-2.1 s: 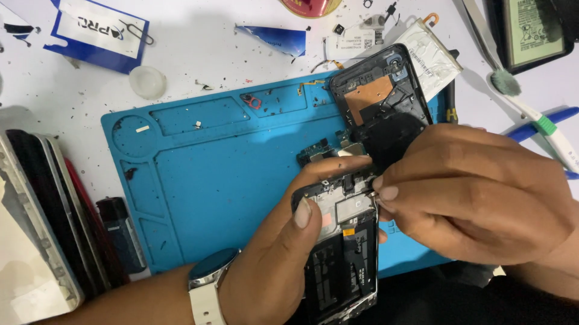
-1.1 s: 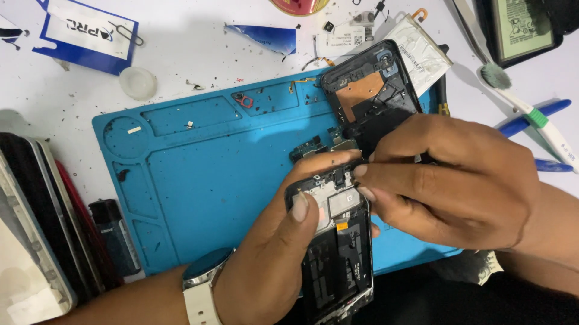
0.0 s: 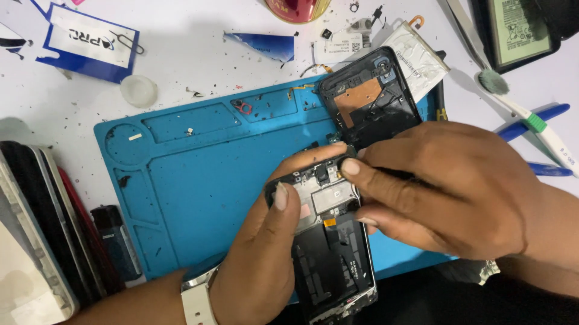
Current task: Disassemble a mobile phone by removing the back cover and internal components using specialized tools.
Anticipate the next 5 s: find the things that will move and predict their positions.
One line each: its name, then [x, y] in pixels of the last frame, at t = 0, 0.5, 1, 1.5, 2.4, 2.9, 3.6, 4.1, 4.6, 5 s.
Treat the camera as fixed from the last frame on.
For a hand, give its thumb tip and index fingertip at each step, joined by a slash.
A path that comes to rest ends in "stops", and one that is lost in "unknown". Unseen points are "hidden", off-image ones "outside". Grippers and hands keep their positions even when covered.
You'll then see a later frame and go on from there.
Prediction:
opened phone chassis: [327, 237] [324, 242] [293, 225] [290, 226] [337, 228] [346, 239] stops
blue-green phone motherboard: [321, 143] [321, 143] [321, 143] [338, 168] [387, 122] [356, 168] [353, 181] [353, 177] [357, 178] [357, 185]
left hand: [284, 182]/[340, 148] [283, 185]/[345, 155] [213, 176]/[318, 167] [201, 180]/[322, 177] [331, 206]/[337, 165] [348, 226]/[352, 161] [346, 227]/[341, 144] [346, 222]/[341, 140] stops
right hand: [362, 215]/[352, 163] [387, 209]/[352, 178] [377, 149]/[381, 99] [343, 179]/[357, 153] [433, 112]/[446, 84] [394, 157]/[394, 138] [394, 169]/[379, 153] [399, 166]/[386, 154] [400, 163]/[386, 155] [391, 170]/[379, 162]

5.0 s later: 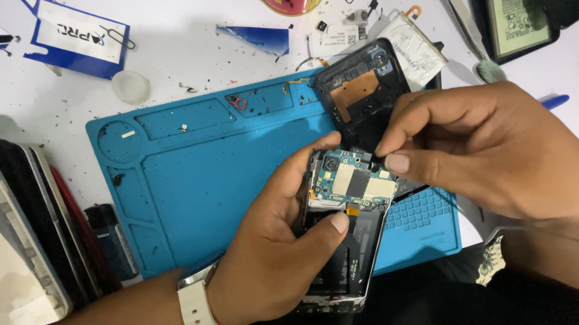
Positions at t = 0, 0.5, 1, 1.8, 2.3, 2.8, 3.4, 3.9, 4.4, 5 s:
opened phone chassis: [346, 231] [345, 228] [350, 227] [355, 227] [354, 225] [346, 219] [348, 220] [348, 220] [354, 226] [352, 228]
blue-green phone motherboard: [356, 180] [359, 178] [359, 187] [364, 195] [364, 186] [349, 176] [350, 178] [352, 182] stops
left hand: [345, 214]/[339, 137] [329, 195]/[340, 136] [331, 204]/[335, 139] [333, 215]/[339, 146] [341, 216]/[339, 141] [322, 195]/[320, 131] [331, 195]/[330, 131] [333, 197]/[338, 138] [344, 206]/[348, 141] [342, 202]/[348, 142]
right hand: [390, 164]/[379, 156] [393, 160]/[389, 158] [395, 166]/[376, 162] [396, 179]/[395, 171] [378, 162]/[391, 162] [384, 164]/[377, 145] [380, 183]/[374, 138] [376, 185]/[365, 137] [362, 198]/[351, 156] [357, 199]/[345, 163]

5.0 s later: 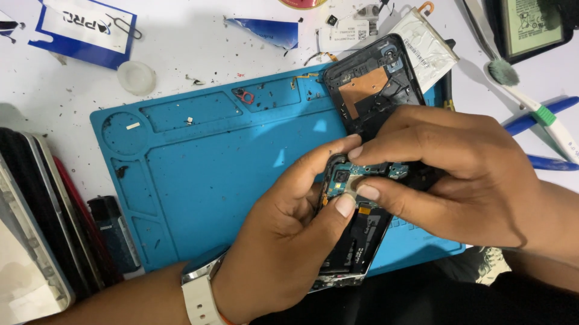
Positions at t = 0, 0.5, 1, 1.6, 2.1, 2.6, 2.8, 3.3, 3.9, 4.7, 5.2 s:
opened phone chassis: [360, 224] [362, 224] [361, 222] [353, 212] [352, 207] [353, 217] [353, 218] [359, 222] [354, 220] stops
blue-green phone motherboard: [362, 181] [365, 185] [364, 178] [369, 204] [366, 215] [358, 211] [359, 208] [376, 199] [366, 179] [362, 173] [360, 175]
left hand: [351, 197]/[358, 136] [354, 204]/[360, 143] [354, 200]/[352, 135] [346, 205]/[342, 127] [348, 202]/[345, 128] [358, 216]/[370, 154] [359, 214]/[377, 183] [356, 206]/[380, 184] [344, 195]/[339, 122] [334, 190]/[333, 122] [325, 187]/[335, 123]
right hand: [365, 194]/[354, 158] [366, 194]/[359, 162] [370, 190]/[362, 153] [396, 228]/[392, 223] [387, 252]/[359, 214] [386, 238]/[373, 220] [385, 235]/[379, 221] [426, 113]/[413, 83] [390, 175]/[381, 153] [405, 139]/[391, 121] [393, 156]/[376, 136]

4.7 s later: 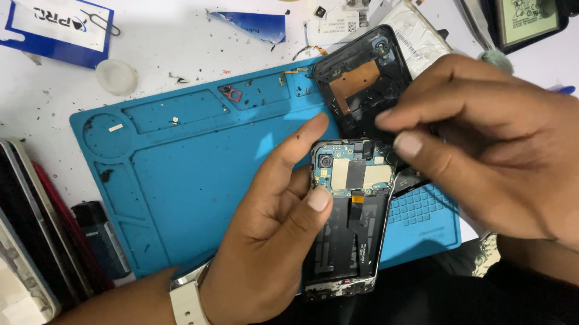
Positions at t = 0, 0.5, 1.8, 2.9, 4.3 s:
opened phone chassis: [349, 218] [345, 219] [305, 203] [311, 195] [337, 203]
blue-green phone motherboard: [354, 172] [352, 174] [290, 146] [296, 140] [340, 161]
left hand: [324, 191]/[323, 119] [315, 188]/[325, 120] [267, 159]/[249, 103] [274, 165]/[253, 104] [323, 191]/[298, 108]
right hand: [398, 135]/[383, 117] [386, 153]/[368, 133] [392, 117]/[381, 105] [428, 189]/[413, 155] [436, 153]/[407, 132]

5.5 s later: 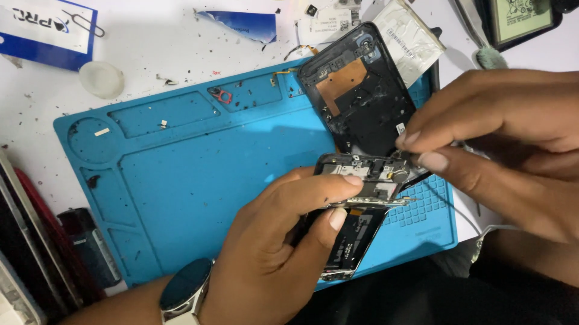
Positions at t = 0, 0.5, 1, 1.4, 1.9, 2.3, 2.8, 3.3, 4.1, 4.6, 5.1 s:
blue-green phone motherboard: [369, 200] [371, 204] [371, 204] [369, 200] [369, 196] [364, 192] [360, 192] [361, 192] [366, 196] [360, 191] [355, 186]
tiny black phone component: hidden hidden [387, 174] [375, 174] [381, 174] [372, 167] [374, 168] [372, 165] [373, 169] [371, 169] [370, 162]
left hand: [333, 211]/[351, 179] [335, 215]/[352, 185] [335, 214]/[351, 185] [336, 213]/[353, 183] [337, 211]/[352, 179] [337, 210]/[350, 175] [335, 210]/[342, 169] [336, 211]/[342, 169] [337, 215]/[346, 178] [335, 212]/[340, 171] [331, 205]/[332, 160]

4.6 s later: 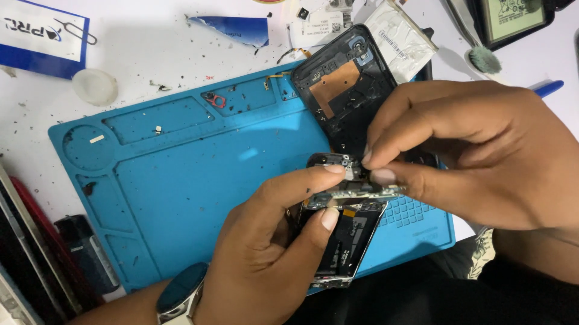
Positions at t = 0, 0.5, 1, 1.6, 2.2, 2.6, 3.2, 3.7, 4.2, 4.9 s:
opened phone chassis: [346, 220] [343, 217] [335, 214] [332, 211] [326, 209] [325, 213] [326, 214] [325, 215] [324, 205] [332, 207]
blue-green phone motherboard: [353, 193] [348, 188] [345, 173] [340, 163] [330, 164] [330, 167] [331, 171] [327, 168] [318, 160] [327, 166]
left hand: [329, 215]/[333, 173] [324, 208]/[325, 162] [318, 203]/[311, 140] [303, 190]/[297, 127] [295, 190]/[289, 128] [293, 195]/[292, 127] [293, 194]/[296, 129] [290, 191]/[286, 128] [285, 190]/[272, 125] [304, 205]/[280, 135]
right hand: [378, 178]/[368, 166] [381, 160]/[362, 158] [377, 152]/[382, 145] [374, 143]/[373, 126] [367, 151]/[366, 134] [365, 146]/[360, 119] [372, 158]/[358, 131] [391, 135]/[357, 123] [378, 175]/[344, 107] [377, 163]/[348, 114]

